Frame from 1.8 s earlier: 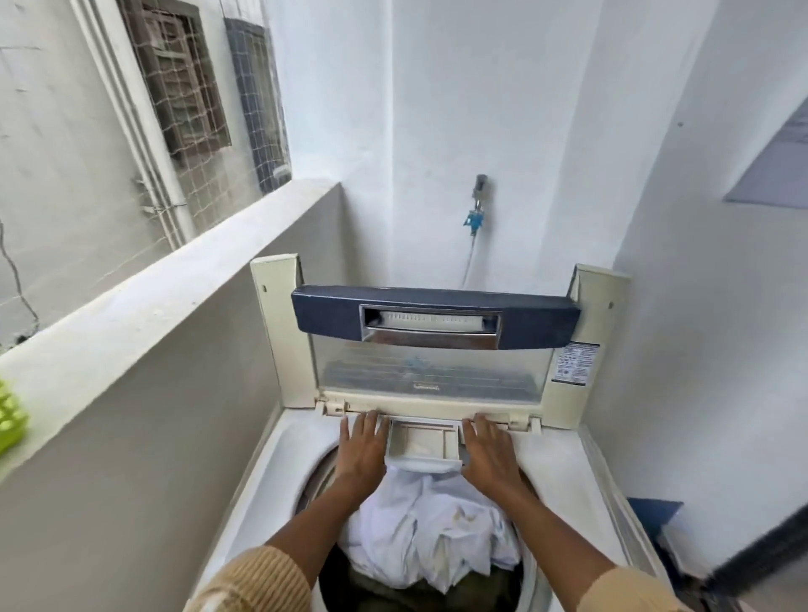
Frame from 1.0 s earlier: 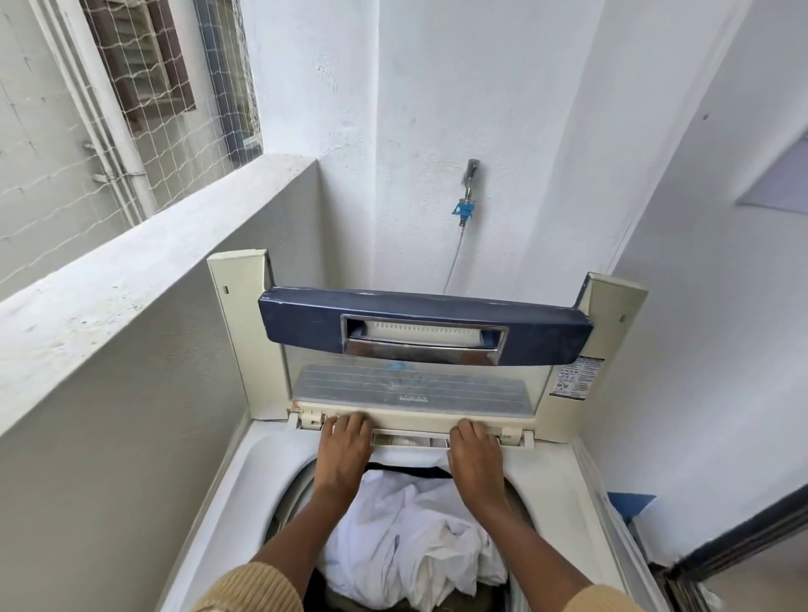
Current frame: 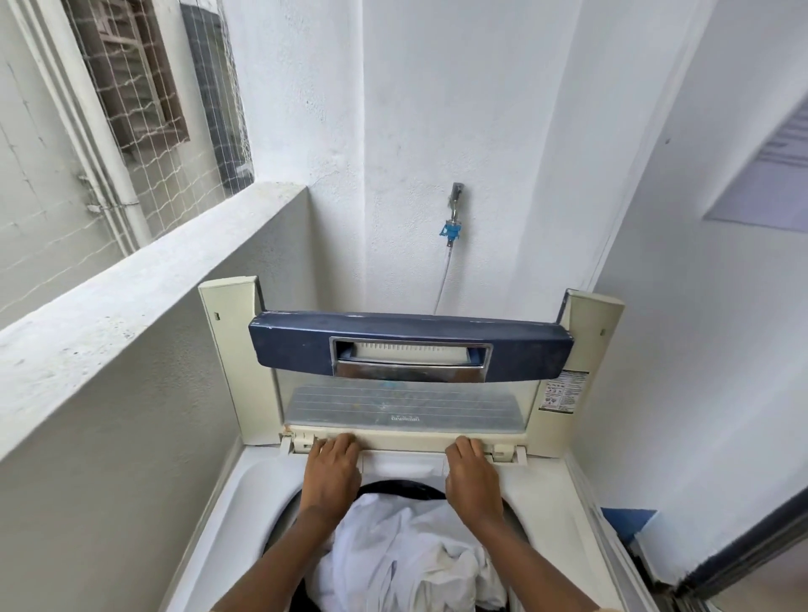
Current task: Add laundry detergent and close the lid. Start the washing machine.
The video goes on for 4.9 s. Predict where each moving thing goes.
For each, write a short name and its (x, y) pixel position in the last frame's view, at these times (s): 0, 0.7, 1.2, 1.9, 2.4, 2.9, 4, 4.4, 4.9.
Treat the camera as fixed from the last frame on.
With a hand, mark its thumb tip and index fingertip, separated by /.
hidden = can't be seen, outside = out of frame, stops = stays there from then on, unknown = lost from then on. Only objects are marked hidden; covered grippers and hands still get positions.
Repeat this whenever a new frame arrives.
white detergent drawer: (403, 466) (404, 485) (404, 485) hidden hidden hidden hidden hidden hidden
blue and cream washing machine lid with window: (408, 385) (410, 388) (413, 409) (406, 498) (400, 514) (398, 520) (403, 535) stops
left hand: (348, 489)/(358, 470) (348, 377)/(372, 286) (333, 424)/(361, 360) (300, 594)/(330, 531) outside/(341, 550) outside/(368, 575) outside outside outside
right hand: (455, 497)/(448, 474) (469, 374)/(459, 287) (479, 427)/(468, 355) outside/(468, 540) outside outside outside outside outside

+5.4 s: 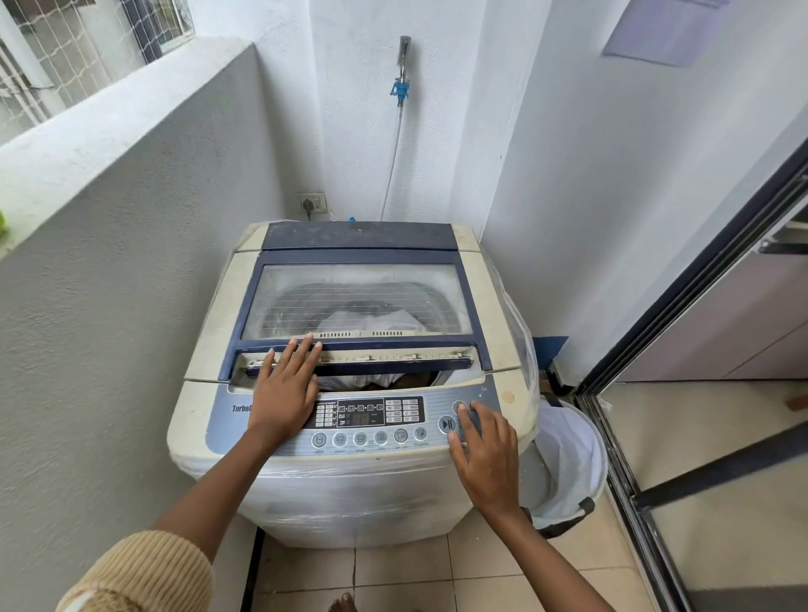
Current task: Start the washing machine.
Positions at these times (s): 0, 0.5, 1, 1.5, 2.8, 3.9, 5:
left hand: (313, 375)/(314, 347) (311, 376)/(315, 347) (311, 374)/(312, 343) (311, 375)/(313, 344) (300, 397)/(307, 394) (276, 369)/(323, 378) (279, 372)/(323, 381)
right hand: (456, 425)/(461, 408) (453, 428)/(462, 406) (455, 427)/(463, 406) (450, 433)/(465, 408) (439, 454)/(451, 414) (443, 364)/(407, 382) (435, 369)/(402, 384)

